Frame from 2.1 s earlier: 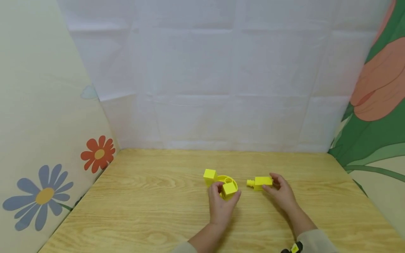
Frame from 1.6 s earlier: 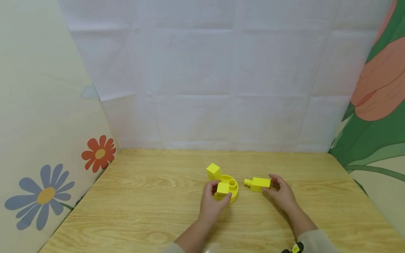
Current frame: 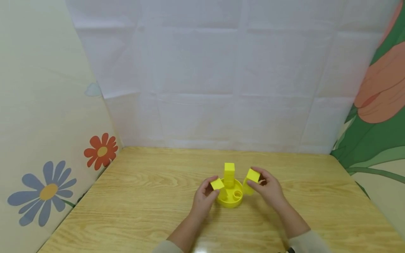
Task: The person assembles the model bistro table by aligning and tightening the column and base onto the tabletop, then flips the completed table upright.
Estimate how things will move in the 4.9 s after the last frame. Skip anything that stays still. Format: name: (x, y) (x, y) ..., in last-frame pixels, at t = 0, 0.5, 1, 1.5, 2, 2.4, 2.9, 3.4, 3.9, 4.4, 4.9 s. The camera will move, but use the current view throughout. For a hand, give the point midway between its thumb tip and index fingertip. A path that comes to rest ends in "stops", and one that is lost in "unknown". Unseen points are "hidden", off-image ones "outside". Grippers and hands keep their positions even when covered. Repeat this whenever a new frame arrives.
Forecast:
yellow square screw-in leg: (251, 181) (242, 182) (241, 185) (241, 185) (242, 186) (243, 187) (241, 188) (240, 190) (238, 190) (236, 188) (235, 187)
right hand: (236, 172) (228, 174) (225, 177) (229, 175) (230, 177) (235, 179) (230, 182) (231, 183) (229, 186) (223, 184) (221, 181)

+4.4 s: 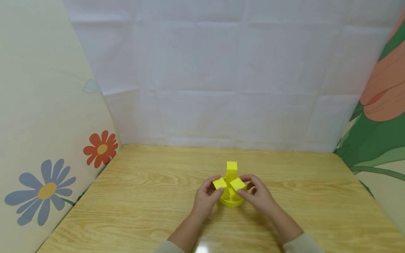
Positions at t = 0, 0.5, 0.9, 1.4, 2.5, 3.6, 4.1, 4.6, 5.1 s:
right hand: (225, 183) (222, 180) (225, 178) (225, 177) (230, 176) (235, 179) (235, 182) stops

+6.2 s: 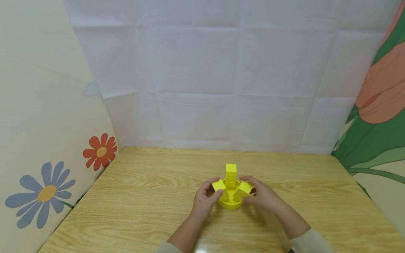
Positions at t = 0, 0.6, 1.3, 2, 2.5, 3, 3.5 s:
yellow round tabletop with attached legs: (231, 194) (231, 194) (226, 188) (223, 183) (226, 182) (230, 182) (232, 181)
yellow square screw-in leg: (242, 190) (244, 191) (246, 186) (243, 187) (232, 201) (223, 204) (222, 202)
left hand: (208, 183) (207, 183) (210, 184) (208, 180) (210, 177) (215, 178) (215, 177)
right hand: (227, 187) (229, 187) (233, 182) (232, 180) (234, 166) (226, 174) (230, 175)

